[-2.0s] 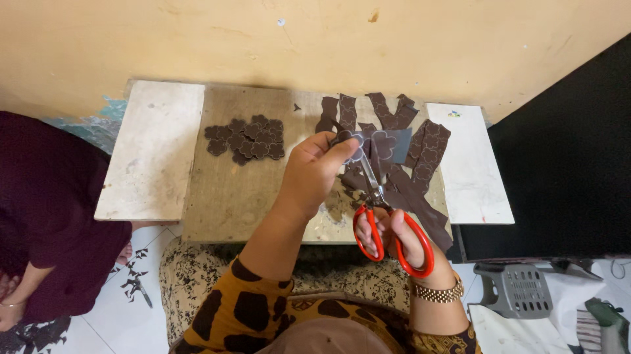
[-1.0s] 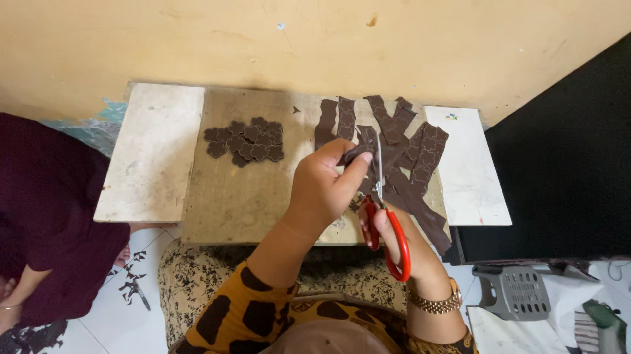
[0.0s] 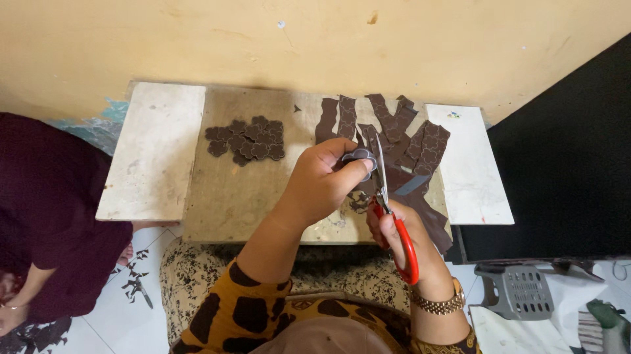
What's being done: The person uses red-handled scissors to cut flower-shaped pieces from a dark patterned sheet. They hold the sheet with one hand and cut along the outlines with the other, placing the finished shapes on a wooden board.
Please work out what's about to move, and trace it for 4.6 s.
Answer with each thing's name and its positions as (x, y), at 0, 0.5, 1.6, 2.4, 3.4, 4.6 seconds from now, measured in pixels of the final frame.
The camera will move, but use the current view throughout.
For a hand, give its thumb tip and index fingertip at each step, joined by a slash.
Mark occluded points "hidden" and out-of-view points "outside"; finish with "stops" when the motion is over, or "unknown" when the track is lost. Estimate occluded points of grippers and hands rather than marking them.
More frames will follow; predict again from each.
brown flower-shaped cutout: (361, 159) (374, 151) (367, 150) (369, 151) (364, 149) (353, 144)
brown patterned sheet piece with gray edge: (404, 184) (411, 184) (406, 186) (405, 186) (401, 181) (395, 172)
left hand: (366, 164)/(368, 167) (377, 161)/(379, 162) (370, 159)/(372, 160) (373, 159)/(374, 164) (369, 157)/(368, 164) (355, 149)/(362, 150)
right hand: (387, 217)/(379, 233) (387, 213)/(365, 215) (387, 213)/(377, 227) (387, 211)/(371, 223) (383, 211)/(369, 224) (384, 211)/(353, 216)

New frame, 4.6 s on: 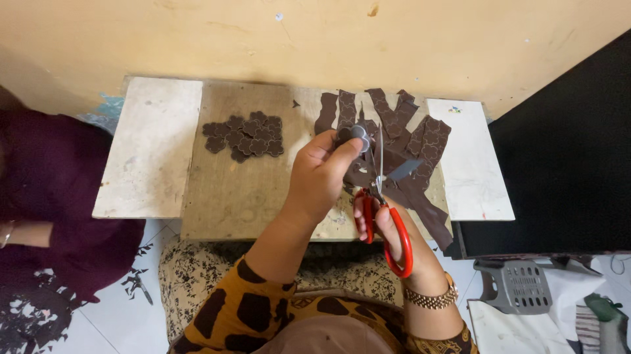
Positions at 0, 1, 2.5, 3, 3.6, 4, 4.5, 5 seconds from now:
brown flower-shaped cutout: (354, 139) (361, 144) (352, 150) (359, 155) (366, 154) (347, 140) (346, 152) (347, 154)
brown patterned sheet piece with gray edge: (396, 167) (399, 168) hidden hidden (392, 175) (358, 177) stops
left hand: (355, 144)/(363, 145) (367, 150)/(367, 156) (357, 158)/(358, 165) (365, 163)/(364, 170) (370, 159)/(373, 165) (353, 145)/(354, 144) (352, 150)/(355, 157) (354, 154)/(352, 161)
right hand: (386, 208)/(354, 213) (385, 206)/(375, 219) (375, 212)/(374, 228) (384, 213)/(363, 223) (383, 204)/(373, 221) (375, 194)/(366, 212) (375, 205)/(363, 216) (374, 208)/(366, 216)

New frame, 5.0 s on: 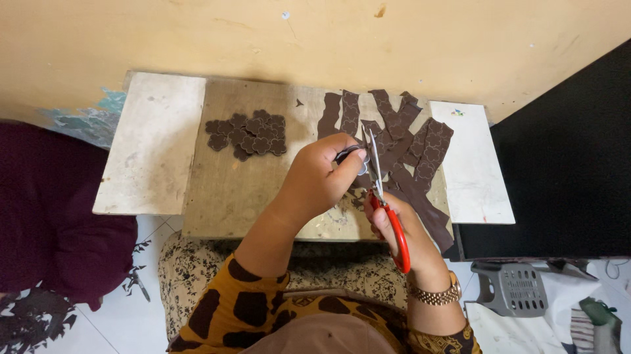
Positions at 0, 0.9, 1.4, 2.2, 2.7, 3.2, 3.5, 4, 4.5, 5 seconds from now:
brown flower-shaped cutout: (352, 156) (352, 158) (364, 146) (356, 146) (363, 145) (359, 144) (363, 147) (361, 151) stops
left hand: (359, 156)/(357, 163) (362, 160)/(359, 162) (373, 152)/(374, 156) (364, 153)/(363, 158) (369, 156)/(371, 154) (365, 153)/(368, 157) (366, 158)/(369, 161) (367, 163)/(365, 170) (367, 165)/(368, 170) (366, 163)/(362, 172)
right hand: (377, 211)/(368, 218) (377, 213)/(373, 226) (384, 204)/(371, 218) (377, 208)/(373, 225) (381, 206)/(371, 218) (377, 207)/(373, 223) (391, 215)/(367, 222) (384, 222)/(368, 219) (380, 215)/(370, 222) (377, 220)/(374, 226)

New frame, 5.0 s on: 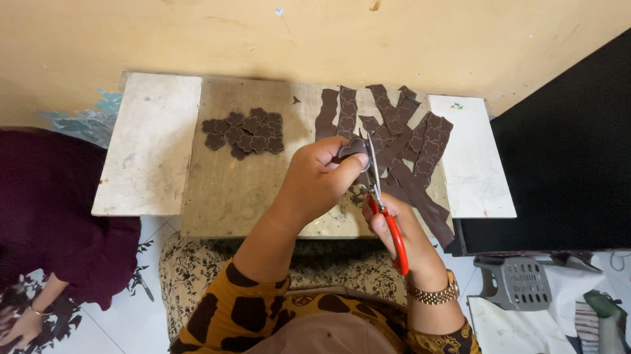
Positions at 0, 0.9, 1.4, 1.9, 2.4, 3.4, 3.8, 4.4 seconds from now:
red-handled scissors: (380, 203) (378, 204) (378, 201) (380, 200) (379, 199) (371, 194) (382, 191) (386, 190)
brown flower-shaped cutout: (354, 151) (355, 153) (353, 149) (360, 154) (360, 151) (312, 147) (242, 130) (261, 143)
left hand: (362, 161)/(359, 170) (362, 162)/(360, 169) (362, 154)/(359, 153) (369, 158)/(368, 157) (365, 154)/(366, 151) (315, 148)/(317, 141) (275, 141)/(250, 118) (320, 185)/(322, 155)
right hand: (374, 217)/(372, 224) (375, 220)/(369, 221) (373, 215)/(373, 221) (383, 211)/(366, 221) (375, 205)/(366, 221) (360, 197)/(357, 209) (373, 192)/(366, 211) (376, 191)/(372, 208)

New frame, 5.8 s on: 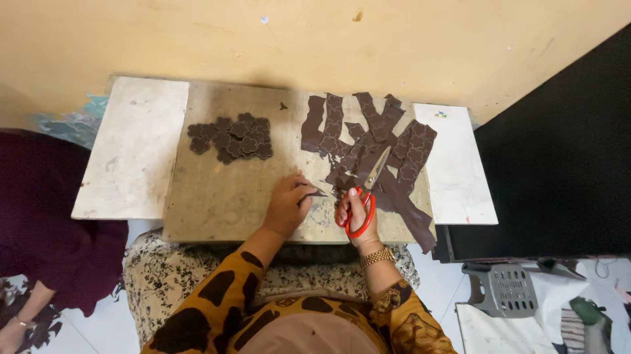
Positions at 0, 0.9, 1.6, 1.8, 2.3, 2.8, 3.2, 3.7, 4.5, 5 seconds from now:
red-handled scissors: (366, 193) (448, 105) (398, 178) (384, 191) (376, 195) (368, 197) (368, 198) (365, 199) stops
brown patterned sheet piece with gray edge: (314, 191) (359, 106) (347, 131) (337, 129) (329, 132) (317, 136) (323, 142) stops
left hand: (313, 195)/(315, 189) (357, 122)/(375, 95) (363, 147)/(365, 124) (356, 138)/(359, 122) (351, 140)/(352, 122) (343, 144)/(345, 129) (351, 148)/(351, 131) (349, 151)/(350, 133) (345, 148)/(345, 136) (346, 146)/(346, 134)
right hand: (352, 187)/(348, 206) (385, 120)/(404, 120) (363, 189)/(366, 190) (357, 200)/(361, 205) (375, 206)/(358, 213) (367, 207)/(348, 208) (359, 213)/(354, 212) (365, 214)/(344, 215) (357, 213)/(348, 215) (359, 213)/(344, 211)

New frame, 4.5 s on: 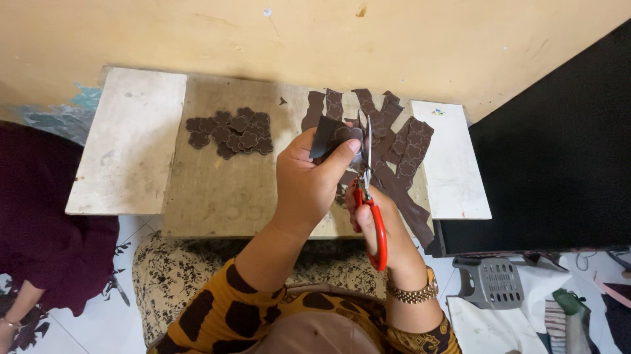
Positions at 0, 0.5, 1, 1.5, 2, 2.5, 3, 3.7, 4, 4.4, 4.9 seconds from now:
brown patterned sheet piece with gray edge: (336, 140) (338, 136) (334, 135) (330, 135) (336, 139) (342, 149) (347, 147) (330, 141) (326, 141) (334, 134) (329, 133)
left hand: (352, 144)/(351, 133) (354, 142)/(353, 131) (352, 142)/(351, 132) (348, 146)/(347, 129) (353, 152)/(353, 134) (355, 152)/(352, 150) (358, 150)/(352, 149) (346, 147)/(341, 143) (342, 146)/(338, 142) (350, 146)/(349, 146) (345, 147)/(343, 143)

